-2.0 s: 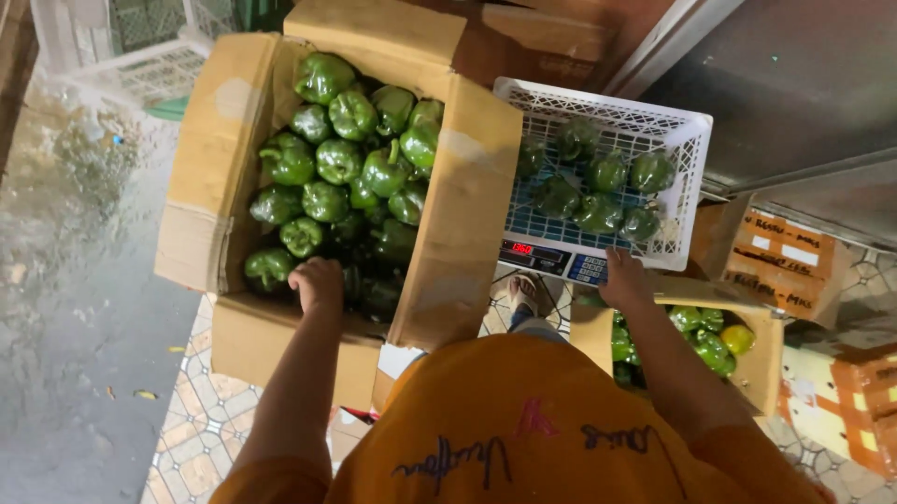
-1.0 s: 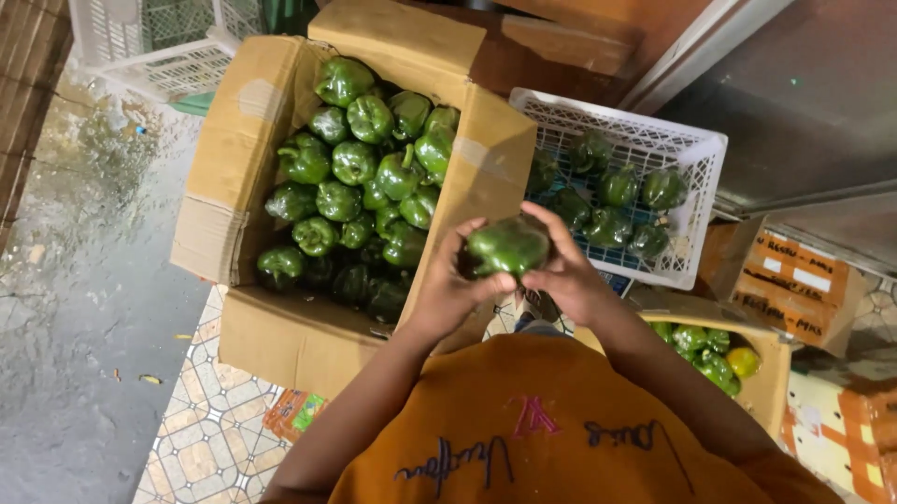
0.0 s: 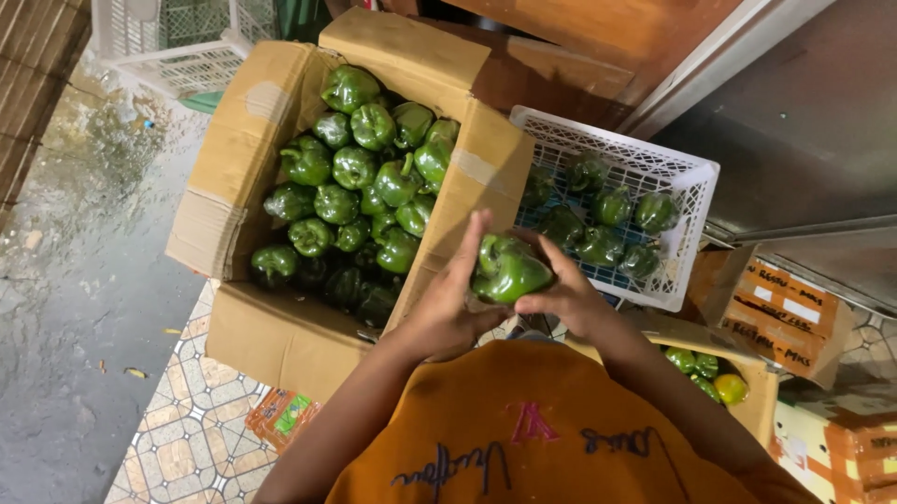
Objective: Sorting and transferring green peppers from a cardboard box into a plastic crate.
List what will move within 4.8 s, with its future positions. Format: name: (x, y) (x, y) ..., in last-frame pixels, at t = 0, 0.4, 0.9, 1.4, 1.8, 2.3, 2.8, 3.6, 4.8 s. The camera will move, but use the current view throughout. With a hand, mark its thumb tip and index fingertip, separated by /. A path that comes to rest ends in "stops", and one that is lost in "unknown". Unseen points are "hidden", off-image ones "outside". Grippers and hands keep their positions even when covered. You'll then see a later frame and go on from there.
green bell pepper: (509, 269) (599, 205) (568, 189) stops
green bell pepper: (273, 265) (273, 265) (273, 265) (258, 242) (394, 268) (436, 294) (547, 242) (556, 229) (556, 229)
green bell pepper: (311, 237) (311, 237) (311, 237) (311, 237) (311, 237) (311, 237) (311, 237) (307, 237) (429, 268)
left hand: (514, 317)/(474, 207) (413, 315)/(399, 283) (317, 275)/(308, 253) (283, 265)/(263, 233) (397, 311)/(374, 224) (424, 312)/(409, 249) (406, 328)/(401, 301) (332, 251)/(285, 233) (388, 237)/(446, 246)
right hand: (509, 308)/(514, 232) (582, 208)/(618, 202) (605, 275)/(622, 261) (640, 314)/(655, 306) (457, 301)/(459, 230) (448, 319)/(454, 252) (543, 236)/(564, 238) (611, 327)/(621, 320) (438, 312)/(442, 240)

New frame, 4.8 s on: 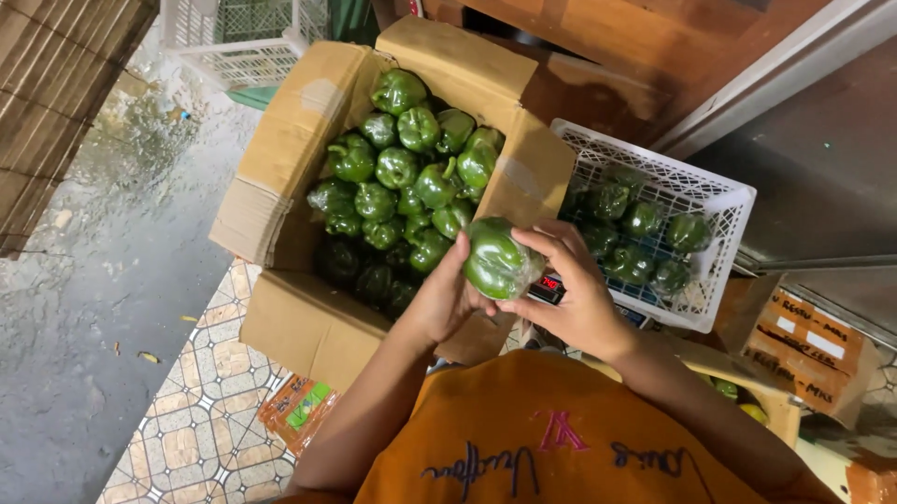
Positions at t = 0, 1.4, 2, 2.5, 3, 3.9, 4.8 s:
green bell pepper: (500, 259) (681, 197) stops
green bell pepper: (436, 185) (436, 185) (426, 180) (490, 253) (509, 247) (526, 280) (553, 249)
left hand: (460, 227)/(509, 241) (441, 234)/(424, 205) (436, 204)/(411, 162) (498, 296)/(467, 227) (509, 292)/(475, 215) (552, 331)/(502, 213) (403, 261)/(389, 242)
right hand: (503, 304)/(516, 233) (642, 315)/(652, 310) (662, 394)/(670, 384) (536, 249)/(496, 244) (530, 288)/(548, 214) (546, 320)/(550, 236) (608, 288)/(638, 268)

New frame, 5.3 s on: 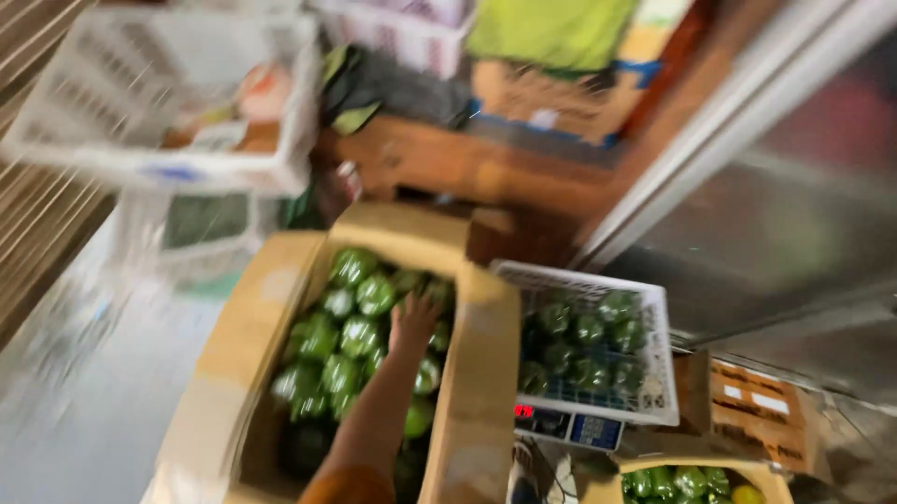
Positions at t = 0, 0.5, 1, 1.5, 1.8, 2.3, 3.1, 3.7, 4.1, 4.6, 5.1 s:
green bell pepper: (425, 319) (407, 319) (499, 414) (586, 356) (617, 367) (597, 369) stops
green bell pepper: (341, 375) (341, 375) (341, 375) (341, 375) (341, 375) (341, 375) (333, 368) (524, 376) (537, 409) (541, 296) (512, 277)
left hand: (432, 324)/(439, 304) (421, 345)/(393, 307) (531, 442)/(473, 380) (506, 454)/(497, 421) (481, 457)/(469, 429) (409, 434)/(388, 416) (358, 363)/(326, 385) (547, 434)/(482, 352) (569, 449)/(512, 383) outside/(461, 479) (382, 470)/(362, 459)

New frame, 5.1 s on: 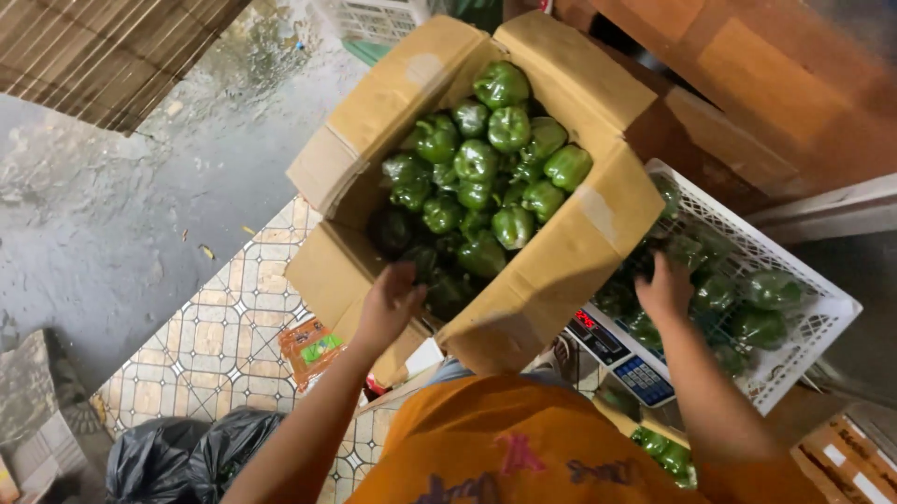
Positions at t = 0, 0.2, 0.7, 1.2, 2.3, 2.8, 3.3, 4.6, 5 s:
green bell pepper: (405, 172) (405, 172) (411, 171) (533, 269) (724, 331) (732, 329) stops
green bell pepper: (435, 139) (435, 139) (435, 139) (435, 139) (435, 139) (429, 132) (410, 165) (589, 335) (704, 355)
left hand: (423, 287)/(413, 269) (417, 189)/(402, 205) (390, 159)/(391, 178) (510, 325)/(488, 231) (466, 297)/(469, 283) (455, 140)/(410, 151) (415, 161)/(394, 171) (558, 353)/(569, 297) (499, 327)/(502, 297)
right hand: (640, 278)/(652, 252) (638, 342)/(656, 320) (662, 430)/(680, 418) (531, 298)/(529, 255) (719, 357)/(775, 355) (662, 480)/(682, 477) unknown

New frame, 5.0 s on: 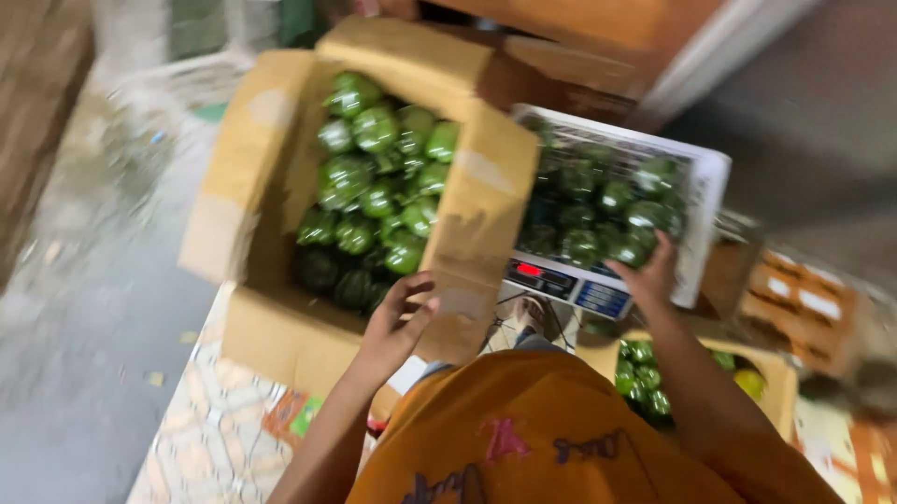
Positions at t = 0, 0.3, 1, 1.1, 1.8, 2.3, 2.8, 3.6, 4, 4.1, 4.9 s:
green bell pepper: (345, 176) (345, 176) (345, 169) (337, 168) (455, 234) (491, 246) (494, 244) (509, 249) (434, 210) (427, 216) (525, 224)
left hand: (434, 301)/(429, 274) (399, 277)/(391, 271) (328, 156)/(342, 179) (328, 166)/(341, 179) (477, 289)/(428, 192) (501, 289)/(462, 193) (476, 269)/(463, 194) (487, 300)/(469, 206) (376, 233)/(456, 211) (356, 237)/(450, 221) (441, 266)/(430, 248)
right hand: (611, 262)/(660, 231) (635, 266)/(668, 241) (677, 414)/(695, 403) (660, 382)/(699, 368) (494, 269)/(469, 183) (535, 281)/(514, 186) (533, 286)/(517, 192) (541, 283)/(528, 187) (469, 271)/(493, 155) (464, 277)/(479, 166) (529, 217)/(538, 206)

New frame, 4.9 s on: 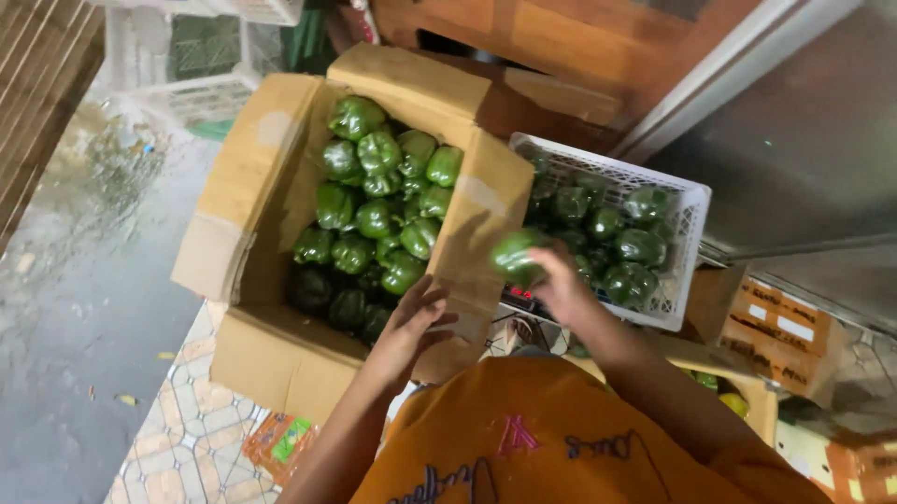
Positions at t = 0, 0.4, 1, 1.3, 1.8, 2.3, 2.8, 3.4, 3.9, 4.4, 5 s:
green bell pepper: (520, 255) (598, 229) stops
green bell pepper: (402, 272) (402, 272) (395, 259) (370, 260) (457, 261) (442, 283) (484, 274) (557, 230) (533, 227) stops
green bell pepper: (352, 253) (352, 253) (352, 253) (352, 253) (352, 253) (352, 253) (352, 253) (352, 253) (352, 253) (338, 236) (379, 240)
left hand: (444, 300)/(430, 278) (401, 308)/(394, 296) (421, 256)/(381, 273) (394, 261)/(353, 270) (464, 310)/(416, 221) (434, 293)/(428, 253) (459, 310)/(449, 229) (394, 329)/(384, 300) (374, 313)/(363, 297) (353, 252)/(345, 234) (339, 225)/(377, 230)
right hand: (526, 250)/(534, 238) (606, 253)/(634, 239) (655, 378)/(687, 369) (624, 347)/(654, 331) (498, 242)/(465, 236) (478, 328)/(486, 250) (491, 333)/(509, 242) (536, 233)/(578, 220) (589, 287)/(614, 268) (672, 432)/(709, 425) (546, 320)/(559, 287)

